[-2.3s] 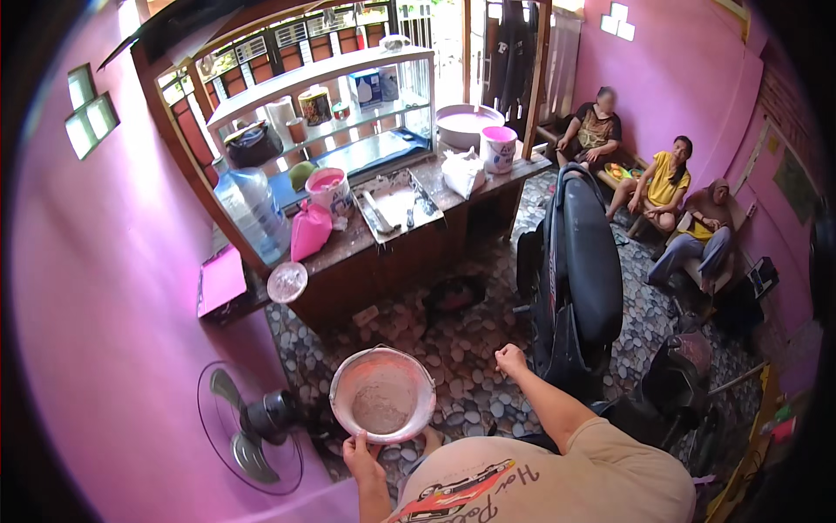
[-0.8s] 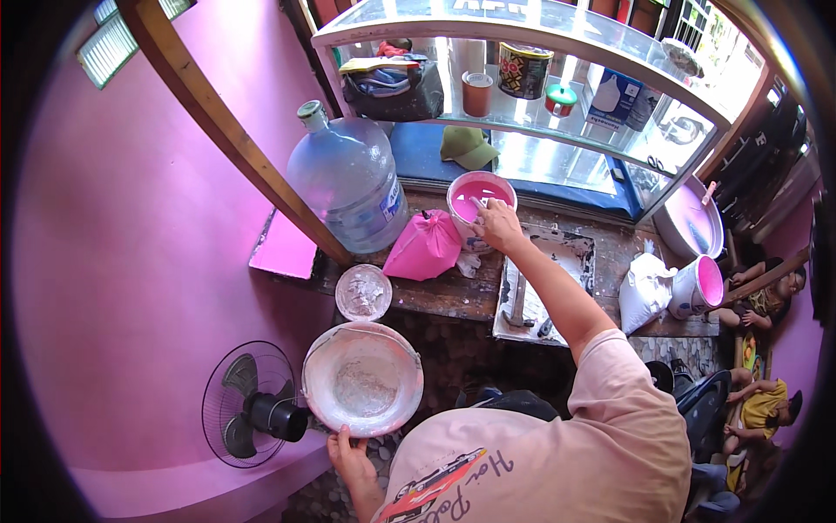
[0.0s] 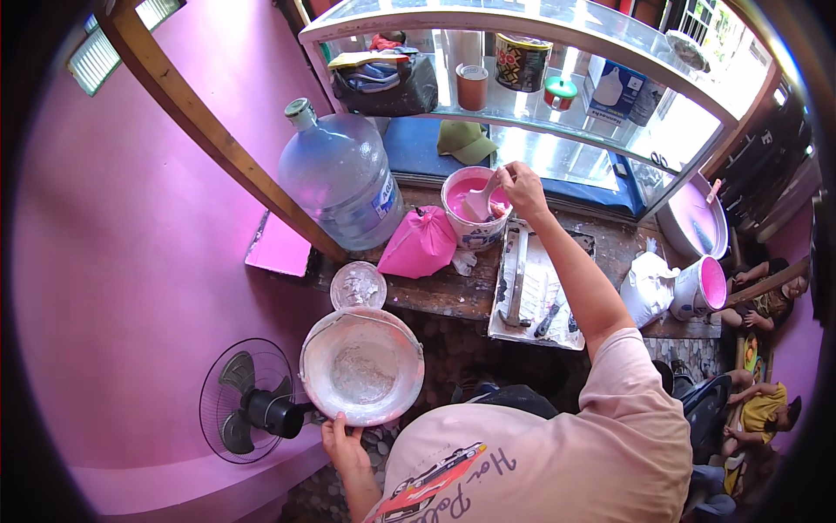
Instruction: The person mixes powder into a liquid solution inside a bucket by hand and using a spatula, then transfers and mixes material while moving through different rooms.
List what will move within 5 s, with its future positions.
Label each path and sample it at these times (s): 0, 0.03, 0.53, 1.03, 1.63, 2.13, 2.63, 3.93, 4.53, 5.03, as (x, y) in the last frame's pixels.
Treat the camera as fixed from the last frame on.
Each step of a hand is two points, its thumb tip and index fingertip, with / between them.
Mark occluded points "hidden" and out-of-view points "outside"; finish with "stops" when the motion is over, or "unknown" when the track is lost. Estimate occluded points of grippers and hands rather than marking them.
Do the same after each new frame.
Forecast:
plaster-stained bucket with wire handle: (362, 367) (362, 366) (367, 366) (366, 373) (372, 373) (379, 361) (386, 343) (400, 344) (415, 355) (406, 357)
gray-bladed putty knife: (485, 195) (486, 195) (483, 196) (481, 197) (475, 209) (500, 199) (520, 197) (513, 343) (515, 376) (518, 320)
left hand: (339, 416)/(336, 419) (338, 415)/(336, 418) (342, 415)/(340, 419) (344, 421)/(342, 426) (351, 423)/(349, 427) (355, 411)/(351, 414) (352, 385)/(349, 387) (353, 366)/(350, 367) (368, 372)/(364, 374) (361, 379)/(357, 381)
right hand: (499, 171)/(504, 175) (501, 171)/(505, 174) (464, 204)/(471, 202) (489, 213)/(491, 213) (485, 220)/(489, 208) (505, 199)/(511, 191) (551, 197)/(555, 191) (516, 385)/(518, 369) (509, 412)/(514, 397) (527, 352)/(526, 340)

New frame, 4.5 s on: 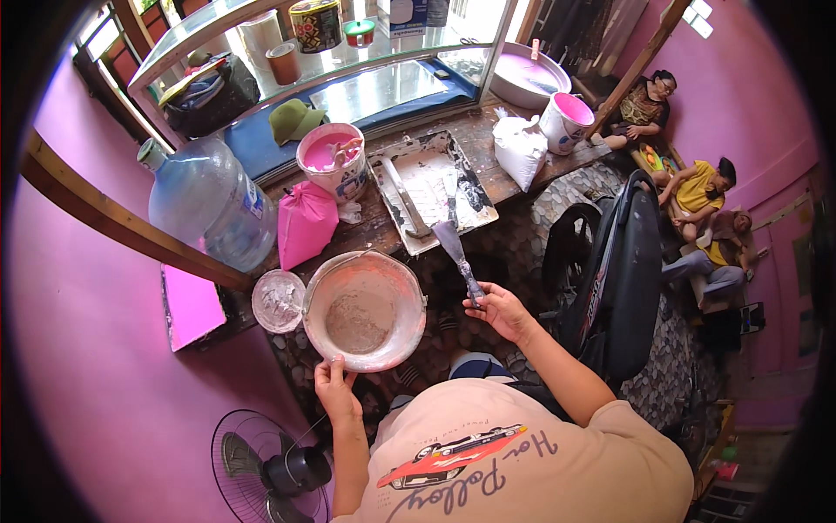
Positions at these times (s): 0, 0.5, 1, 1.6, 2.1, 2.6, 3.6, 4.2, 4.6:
plaster-stained bucket with wire handle: (363, 311) (357, 318) (350, 331) (349, 333) (353, 320) (364, 306) (393, 265) (393, 259) (387, 275)
gray-bladed putty knife: (458, 259) (425, 212) (362, 154) (349, 153) stops
white-stained putty knife with black handle: (452, 201) (452, 201) (452, 201) (452, 201) (452, 205) (452, 193) (481, 203) (488, 201) (501, 209)
left hand: (337, 356)/(334, 361) (335, 367)/(334, 372) (339, 385)/(339, 388) (343, 389)/(342, 394) (339, 374)/(338, 379) (342, 359)/(339, 364) (373, 312)/(371, 316) (378, 307)/(375, 310) (367, 324)/(365, 329)
right hand: (479, 300)/(473, 286) (453, 239)/(446, 232) (384, 155)/(385, 158) (364, 151)/(373, 150) (449, 222)/(464, 214) (444, 219)/(463, 208) (493, 221)/(495, 216) (505, 221)/(506, 217) (520, 234)/(518, 228)

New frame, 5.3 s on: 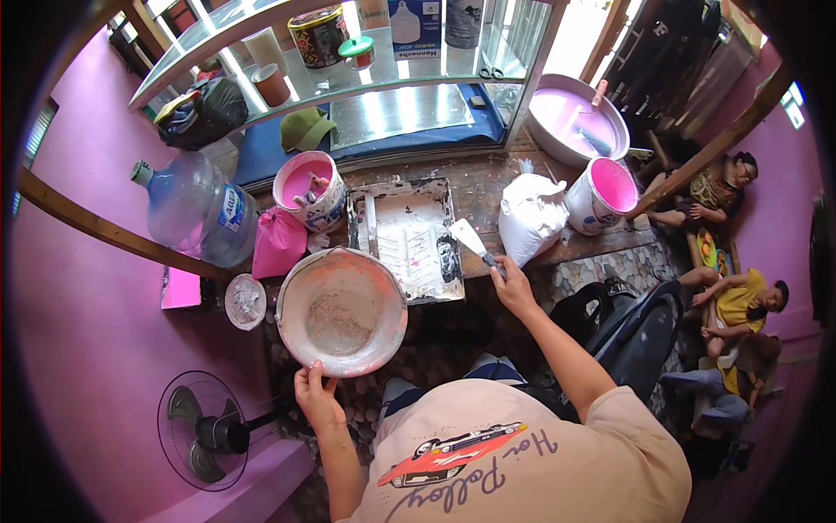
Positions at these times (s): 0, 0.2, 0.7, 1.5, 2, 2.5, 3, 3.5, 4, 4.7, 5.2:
plaster-stained bucket with wire handle: (341, 312) (358, 313) (379, 272) (450, 212) (496, 172) (478, 162) (443, 172) (462, 168) (498, 161) (516, 152) (519, 148)
white-stained putty knife with black handle: (477, 247) (471, 230) (481, 234) (610, 129) (601, 121) (574, 155) (488, 206) (519, 211) hidden hidden hidden
left hand: (314, 363)/(312, 367) (332, 370)/(330, 373) (347, 329)/(344, 332) (419, 256)/(414, 260) (471, 204)/(465, 210) (452, 196)/(445, 202) (421, 217)/(414, 223) (446, 209)/(441, 215) (494, 192)/(491, 198) (520, 182)/(517, 188) (522, 176)/(518, 183)
right hand: (493, 267)/(496, 260) (492, 251)/(493, 240) (504, 255)/(504, 244) (612, 154)/(612, 152) (600, 144)/(598, 144) (572, 199)/(571, 188) (483, 246)/(476, 231) (531, 175)/(527, 183) (562, 143)/(556, 146) (564, 139)/(558, 139) (569, 129)/(562, 129)

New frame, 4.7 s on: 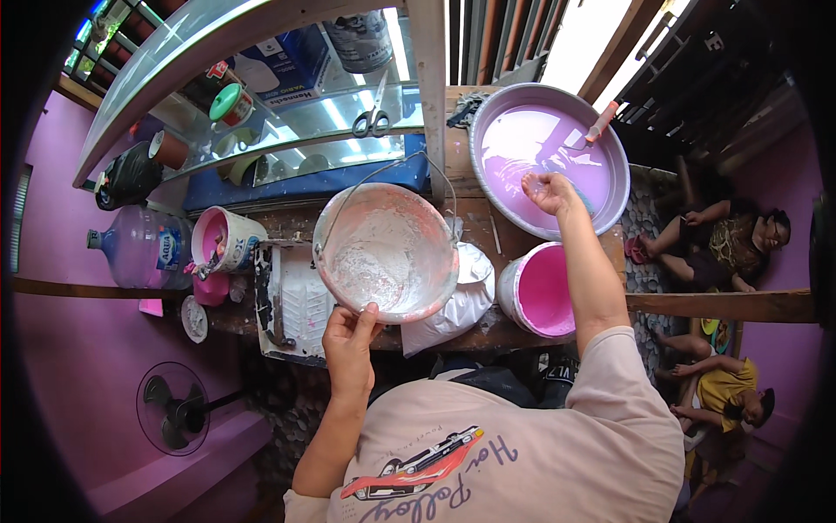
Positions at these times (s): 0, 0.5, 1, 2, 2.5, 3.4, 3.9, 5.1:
left hand: (372, 306)/(367, 312) (378, 298)/(374, 303) (386, 296)/(382, 305) (375, 305)/(370, 308) (376, 309)/(372, 313) (386, 305)/(381, 309) (377, 308)/(374, 311) (385, 310)/(381, 312)
right hand: (539, 177)/(531, 175) (542, 171)/(533, 168) (460, 210)/(442, 211) (533, 175)/(520, 176) (536, 183)/(528, 183) (458, 214)/(439, 218) (450, 217)/(432, 226) (471, 207)/(454, 214)

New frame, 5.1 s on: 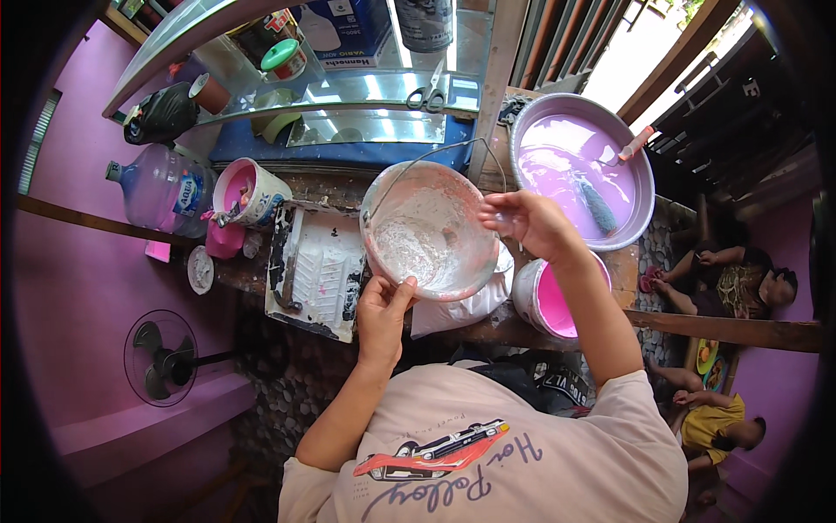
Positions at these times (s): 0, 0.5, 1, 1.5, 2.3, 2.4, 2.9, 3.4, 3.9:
plaster-stained bucket with wire handle: (428, 231) (410, 240) (342, 255) (249, 311) (230, 367) stops
white-stained putty knife with black handle: hidden hidden hidden (403, 253) (317, 335) (276, 358) (262, 366) (254, 362) (238, 345)
left hand: (411, 280)/(406, 282) (391, 291)/(387, 293) (321, 301)/(321, 305) (229, 355)/(233, 362) (218, 384)/(221, 394) stops
right hand: (509, 197)/(491, 201) (433, 236)/(429, 233) (382, 235)/(376, 224) (404, 289)/(414, 274) (345, 360)/(344, 341) (303, 386)/(300, 366) (270, 368)/(271, 358) (263, 367)/(261, 356) (258, 356)/(250, 344)

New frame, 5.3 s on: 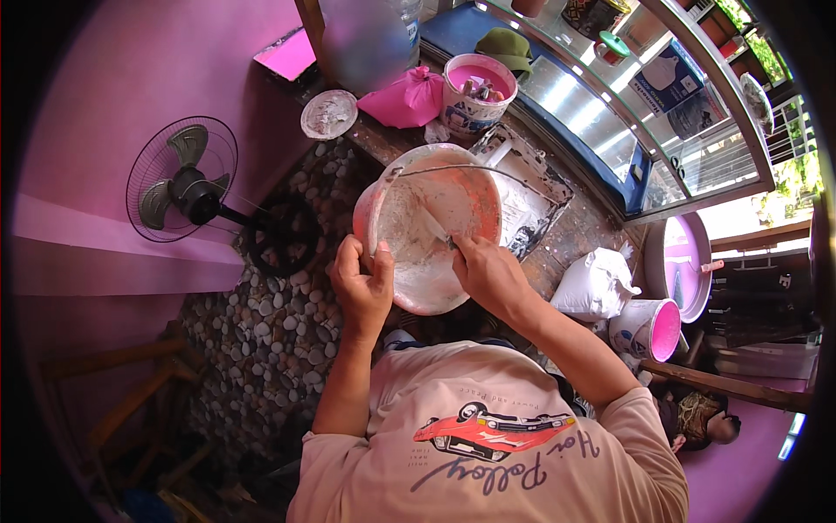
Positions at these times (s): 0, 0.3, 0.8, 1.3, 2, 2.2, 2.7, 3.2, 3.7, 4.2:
plaster-stained bucket with wire handle: (430, 229) (423, 233) (419, 238) (416, 243) (409, 259) (405, 271) (369, 320) (286, 328) (218, 358) (193, 401)
white-stained putty knife with black handle: (439, 230) (434, 238) (432, 238) (429, 250) (425, 262) (420, 293) (385, 309) (288, 306) (245, 364) (213, 383)
left hand: (383, 245)/(365, 265) (374, 249)/(360, 268) (369, 256)/(356, 276) (373, 263)/(356, 284) (369, 289)/(358, 312) (366, 310)/(357, 333) (346, 362)/(346, 382) (274, 370)/(280, 387) (221, 393)/(228, 405) (205, 429)/(215, 438)
right hand: (460, 256)/(463, 248) (454, 259)/(455, 250) (455, 258)/(454, 245) (453, 267)/(449, 255) (453, 274)/(449, 263) (454, 302)/(446, 291) (426, 319)/(405, 305) (331, 310)/(309, 298) (263, 362)/(250, 356) (224, 379)/(214, 371)

